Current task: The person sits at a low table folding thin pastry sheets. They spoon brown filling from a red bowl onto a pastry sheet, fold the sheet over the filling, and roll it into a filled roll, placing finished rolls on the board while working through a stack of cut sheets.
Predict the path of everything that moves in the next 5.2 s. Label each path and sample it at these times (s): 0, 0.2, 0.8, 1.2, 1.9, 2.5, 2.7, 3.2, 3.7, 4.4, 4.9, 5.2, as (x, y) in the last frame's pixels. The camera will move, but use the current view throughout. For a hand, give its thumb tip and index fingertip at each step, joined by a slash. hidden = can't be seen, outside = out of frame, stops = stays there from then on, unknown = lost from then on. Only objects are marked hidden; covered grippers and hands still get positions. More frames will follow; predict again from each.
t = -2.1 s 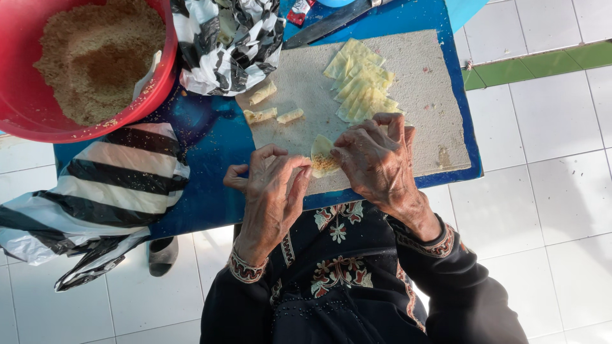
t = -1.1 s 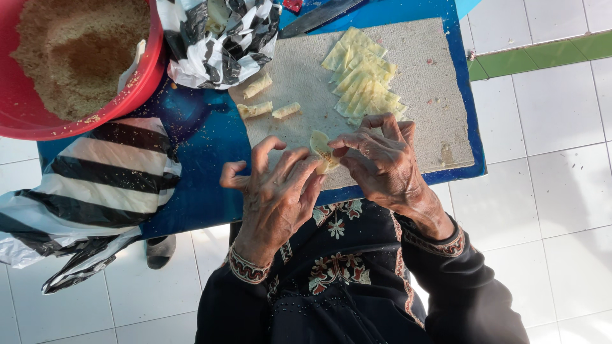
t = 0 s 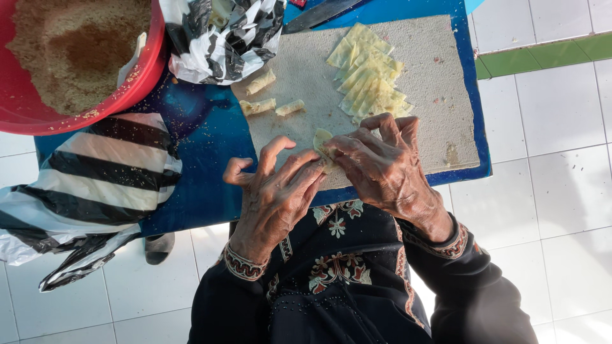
left hand: (321, 177)/(321, 165) (322, 177)/(322, 167) (321, 177)/(322, 166) (319, 171)/(319, 162) (318, 166)/(322, 154) (319, 166)/(321, 155) (319, 162)/(317, 153) (317, 162)/(320, 149) (317, 161)/(314, 151) (317, 159)/(317, 146) (313, 156)/(316, 144) (311, 153)/(313, 140)
right hand: (336, 166)/(331, 144) (340, 165)/(323, 143) (339, 165)/(330, 147) (337, 177)/(331, 155) (329, 166)/(330, 152) (339, 170)/(331, 149) (354, 175)/(331, 146) (331, 162)/(326, 147) (336, 162)/(329, 141) (332, 162)/(328, 139) (332, 157)/(325, 134) (332, 154)/(326, 130)

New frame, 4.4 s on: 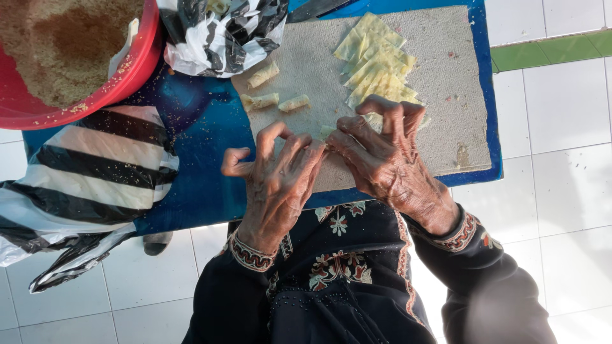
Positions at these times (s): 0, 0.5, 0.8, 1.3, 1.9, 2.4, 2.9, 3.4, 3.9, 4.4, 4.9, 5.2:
pastry sheet with filling, rolled up: (326, 139) (324, 138) (323, 136) (322, 132) (317, 122) (326, 136) (289, 131) (223, 108) (225, 108) (206, 111) (187, 81) (187, 81)
filled pastry roll: (263, 75) (263, 75) (263, 75) (263, 75) (263, 75) (263, 75) (263, 75) (263, 75) (280, 95) (230, 106) stops
filled pastry roll with ragged end: (260, 101) (260, 101) (260, 101) (260, 101) (260, 101) (260, 101) (260, 101) (260, 101) (261, 106) (211, 120) stops
short filled pastry roll: (294, 103) (294, 103) (294, 103) (294, 103) (294, 103) (294, 103) (294, 103) (294, 103) (296, 105) (238, 167) stops
left hand: (321, 156)/(321, 143) (316, 153)/(319, 140) (314, 150)/(317, 136) (314, 148)/(313, 134) (309, 136)/(309, 117) (316, 148)/(314, 129) (285, 141)/(277, 124) (228, 114)/(215, 93) (235, 112)/(220, 98) (217, 116)/(200, 100) (331, 149)/(328, 124) (352, 141)/(361, 106)
right hand: (336, 160)/(332, 136) (336, 155)/(330, 131) (335, 152)/(331, 127) (338, 148)/(327, 118) (333, 144)/(326, 108) (324, 147)/(329, 123) (336, 144)/(339, 124) (304, 88)/(270, 61) (302, 123)/(282, 84) (352, 114)/(355, 106) (395, 151)/(400, 127) (392, 140)/(394, 115)

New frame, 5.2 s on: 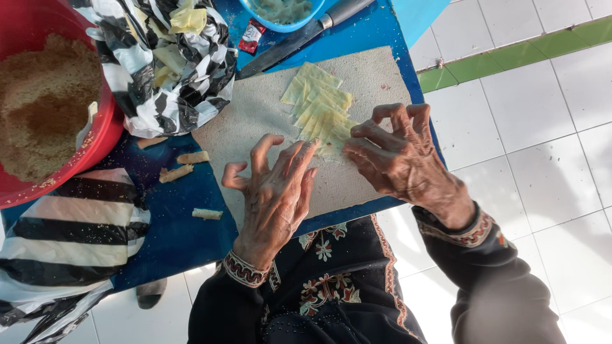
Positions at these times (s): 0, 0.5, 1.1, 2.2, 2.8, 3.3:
thin yellow pastry sheet: (335, 147) (335, 147) (339, 146) (290, 106) (276, 162) (288, 189)
left hand: (314, 172)/(315, 140) (315, 173)/(316, 141) (318, 174)/(319, 139) (300, 146)/(237, 100) (272, 177)/(269, 162) (279, 206)/(277, 189)
right hand: (352, 165)/(348, 144) (371, 161)/(365, 142) (366, 143)/(365, 131) (322, 95)/(317, 83) (300, 144)/(292, 141) (337, 184)/(325, 172)

